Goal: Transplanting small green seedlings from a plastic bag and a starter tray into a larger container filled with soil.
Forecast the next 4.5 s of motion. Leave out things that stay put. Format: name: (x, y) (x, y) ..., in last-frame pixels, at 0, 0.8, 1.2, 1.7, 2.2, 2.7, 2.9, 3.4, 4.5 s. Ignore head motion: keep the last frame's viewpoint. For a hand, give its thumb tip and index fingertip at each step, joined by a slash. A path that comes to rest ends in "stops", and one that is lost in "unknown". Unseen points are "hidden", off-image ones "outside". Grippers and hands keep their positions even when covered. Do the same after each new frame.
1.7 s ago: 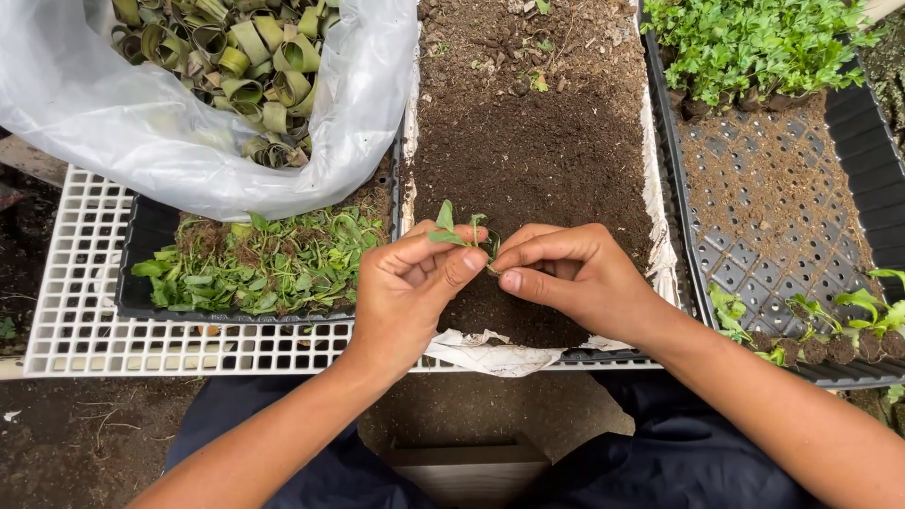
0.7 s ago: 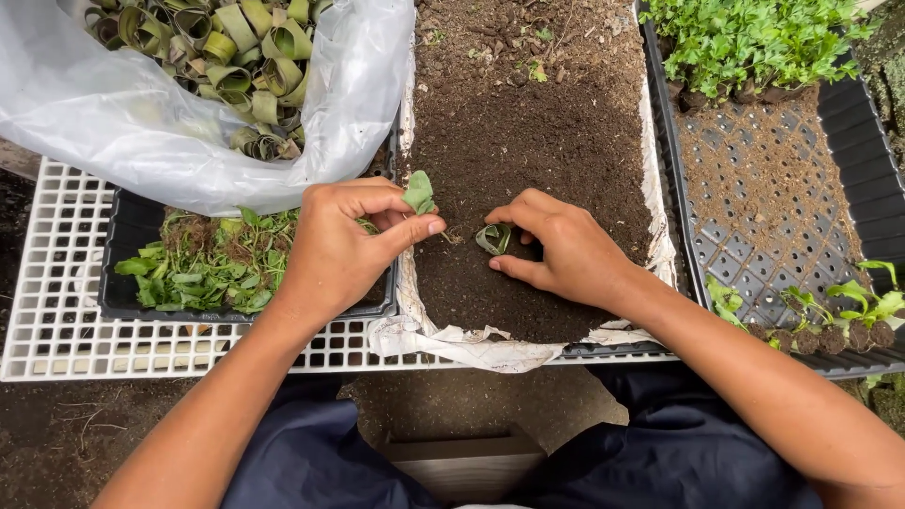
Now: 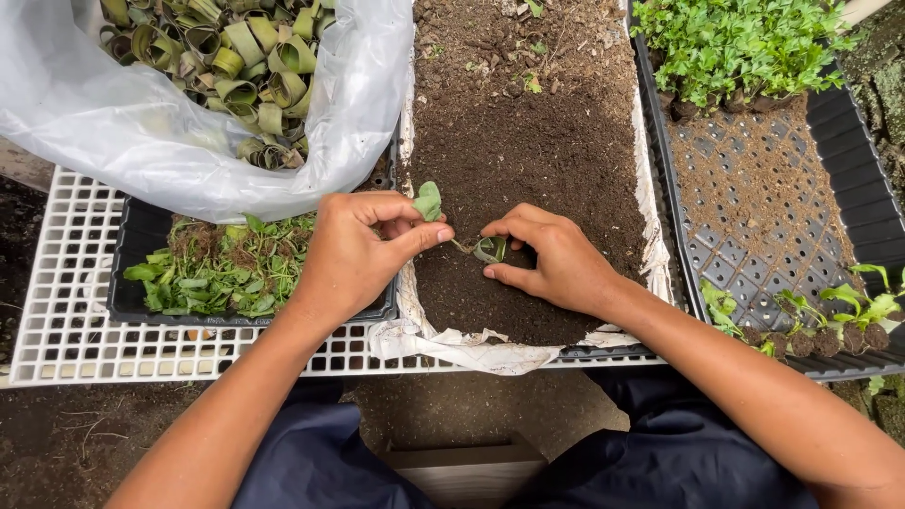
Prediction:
small green seedling: (430, 206) (414, 179) (446, 187) (444, 197) (440, 196) (432, 185) (449, 190) (491, 211) (489, 201)
rolled leaf ring pot: (491, 249) (484, 231) (480, 232) (473, 230) (486, 221) (472, 229) (475, 231) hidden (487, 232)
left hand: (444, 233)/(437, 234) (426, 201)/(419, 206) (456, 212)/(451, 211) (453, 216)/(447, 220) (449, 217)/(441, 225) (441, 204)/(438, 208) (454, 210)/(454, 211) (483, 220)/(482, 218) (475, 213)/(479, 215)
right hand: (493, 274)/(485, 234) (503, 243)/(494, 220) (487, 256)/(487, 239) (472, 242)/(479, 241) (485, 240)/(490, 232) (497, 231)/(491, 242) (498, 241)/(489, 228) (478, 253)/(484, 211) (518, 218)/(511, 232)

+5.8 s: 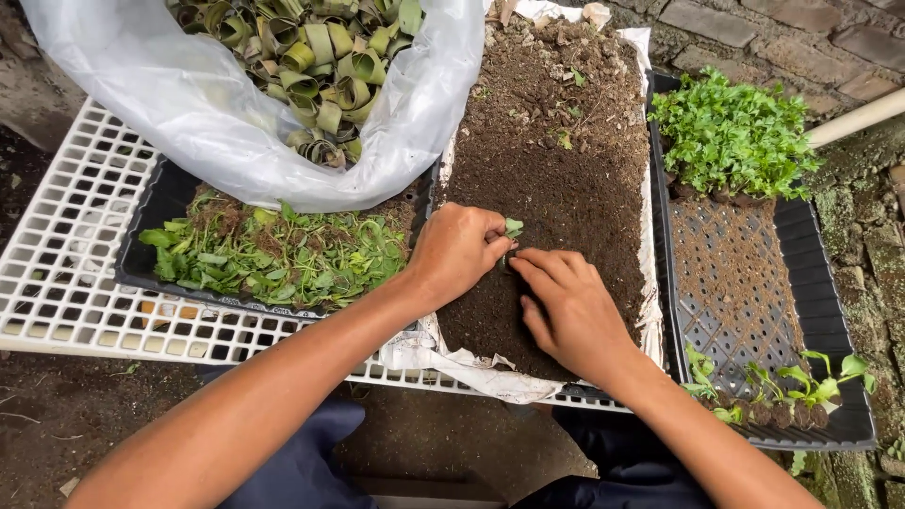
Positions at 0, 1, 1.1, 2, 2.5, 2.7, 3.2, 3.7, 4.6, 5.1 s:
small green seedling: (512, 229) (527, 235) (525, 230) (528, 251) (524, 248) (523, 244) (522, 248) (523, 252) (512, 276) (518, 274)
rolled leaf ring pot: hidden (518, 259) (520, 255) (518, 269) (521, 271) (521, 272) (521, 272) (521, 272) (523, 280) (523, 283)
left hand: (501, 239)/(498, 250) (502, 265)/(521, 234) (494, 265)/(514, 230) (509, 259)/(517, 255) (508, 257)/(517, 255) (509, 254)/(514, 251) (512, 256)/(514, 256) (514, 259)/(514, 258) (506, 271)/(516, 266) (510, 265)/(522, 260)
right hand: (526, 302)/(512, 266) (516, 280)/(522, 249) (521, 275)/(525, 244) (520, 334)/(523, 299) (541, 278)/(531, 258) (556, 279)/(545, 245) (530, 313)/(517, 273) (540, 314)/(520, 280) (530, 298)/(524, 269) (521, 295)/(516, 263)

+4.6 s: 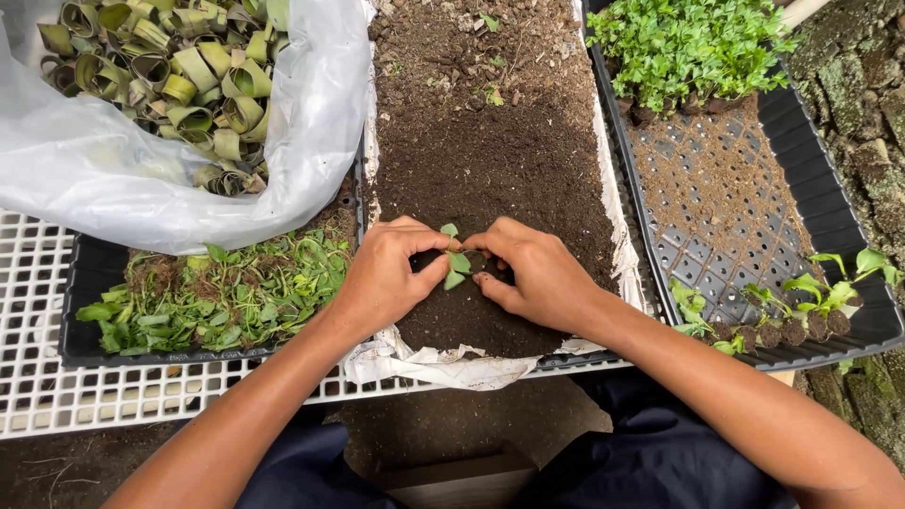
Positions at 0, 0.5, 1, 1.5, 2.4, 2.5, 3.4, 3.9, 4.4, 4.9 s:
small green seedling: (455, 260) (463, 256) (468, 238) (460, 228) (467, 236) (470, 235) (465, 236) (458, 234) (496, 233) (745, 220)
rolled leaf ring pot: (465, 262) (468, 265) (455, 260) (450, 264) (451, 264) (451, 264) (451, 264) (460, 261) (497, 258) (734, 247)
left hand: (447, 256)/(456, 248) (450, 249)/(459, 241) (448, 244)/(455, 236) (452, 243)/(456, 238) (451, 244)/(456, 235) (453, 243)/(456, 235) (447, 244)/(454, 238) (439, 272)/(447, 231) (410, 254)/(420, 221) (417, 251)/(428, 234)
right hand: (482, 277)/(470, 248) (473, 276)/(461, 244) (473, 327)/(476, 294) (467, 269)/(455, 243) (496, 290)/(460, 257) (497, 291)/(460, 258) (492, 293)/(452, 264) (475, 278)/(464, 238) (498, 281)/(490, 245) (721, 260)/(726, 231)

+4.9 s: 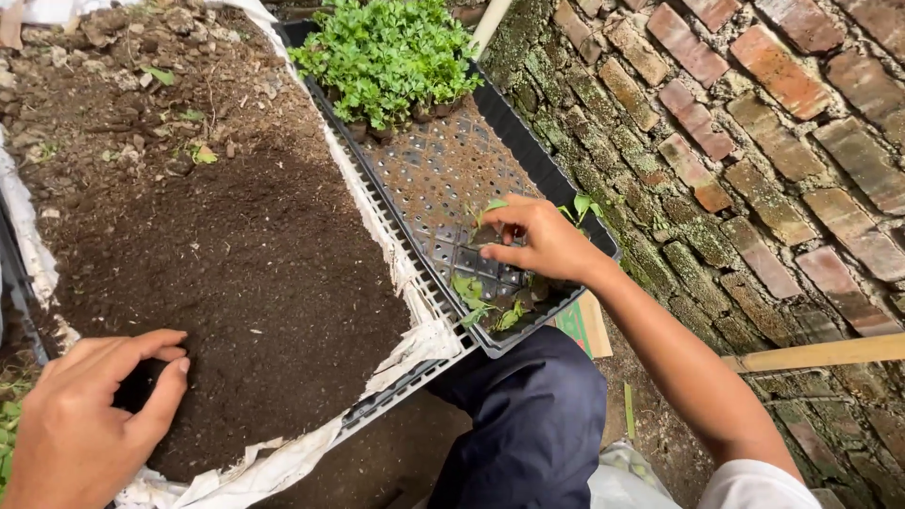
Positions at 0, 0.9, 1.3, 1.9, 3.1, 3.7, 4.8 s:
small green seedling: (485, 213) hidden hidden hidden hidden hidden (487, 283)
rolled leaf ring pot: (485, 239) hidden hidden hidden hidden hidden (497, 300)
left hand: (173, 366)/(181, 341) (223, 369)/(229, 338) (283, 419)/(274, 384) outside outside outside (257, 425)/(255, 382)
right hand: (480, 253)/(478, 226) (370, 297)/(372, 293) (307, 397)/(274, 374) (317, 393)/(291, 365) (333, 386)/(310, 367) (336, 391)/(312, 370) (275, 458)/(224, 413)

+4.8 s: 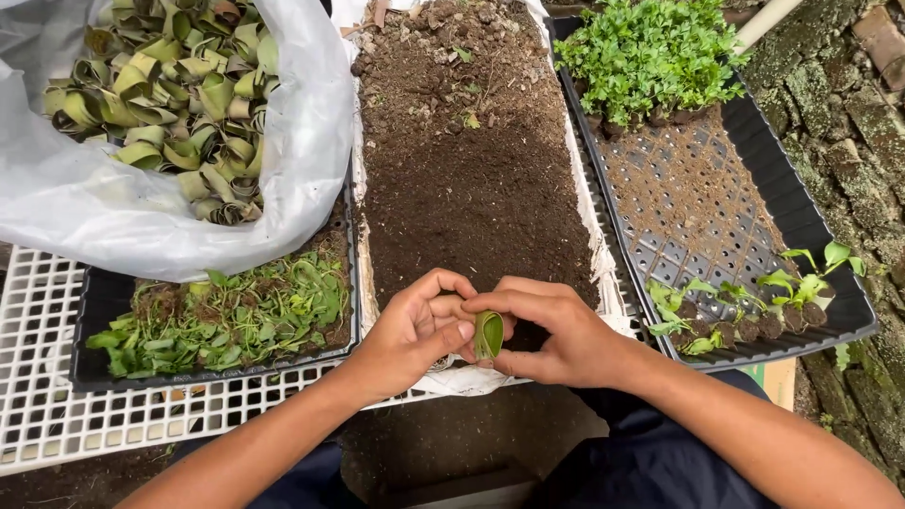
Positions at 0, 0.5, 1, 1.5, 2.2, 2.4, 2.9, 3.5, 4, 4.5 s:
rolled leaf ring pot: (488, 334) (462, 328) (460, 321) (464, 311) (476, 311) (474, 315) (475, 321) (460, 285) stops
left hand: (475, 329)/(478, 297) (447, 313)/(466, 287) (442, 271)/(459, 262) (450, 277)/(472, 262) (483, 324)/(473, 265) (485, 323)/(475, 269) (482, 324)/(470, 269) (91, 273)/(94, 259) (145, 334)/(126, 332) (148, 327)/(123, 328)
right hand: (481, 358)/(462, 308) (469, 320)/(449, 307) (474, 296)/(463, 271) (455, 339)/(454, 287) (475, 325)/(464, 294) (472, 332)/(460, 297) (468, 335)/(459, 305) (457, 311)/(445, 275) (474, 297)/(465, 255) (481, 294)/(472, 272)

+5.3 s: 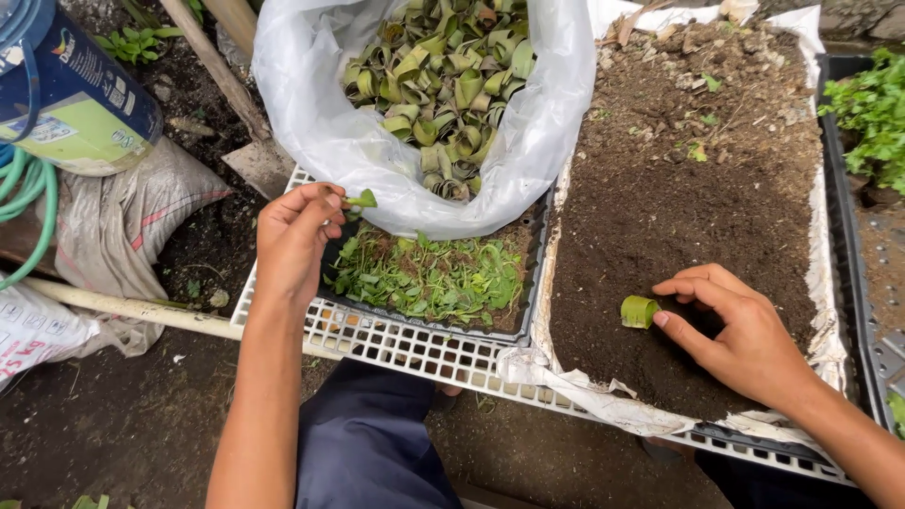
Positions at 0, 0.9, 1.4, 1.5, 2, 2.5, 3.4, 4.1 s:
rolled leaf ring pot: (639, 311) (639, 311) (639, 311) (639, 311) (625, 284) (630, 286) (623, 279) (623, 279)
small green seedling: (358, 201) (691, 343) (652, 294) (582, 247) (580, 246) (634, 257) (616, 245) (633, 242)
left hand: (340, 200)/(342, 194) (629, 365)/(649, 364) (639, 304)/(650, 299) (600, 268)/(610, 264) (596, 245)/(600, 255) (633, 265)/(633, 271) (606, 260)/(610, 258) (623, 259)/(610, 274)
right hand: (660, 320)/(655, 294) (685, 352)/(676, 344) (687, 304)/(678, 268) (665, 312)/(664, 264) (632, 292)/(608, 253) (621, 298)/(622, 270) (665, 288)/(689, 263) (733, 215)/(706, 222)

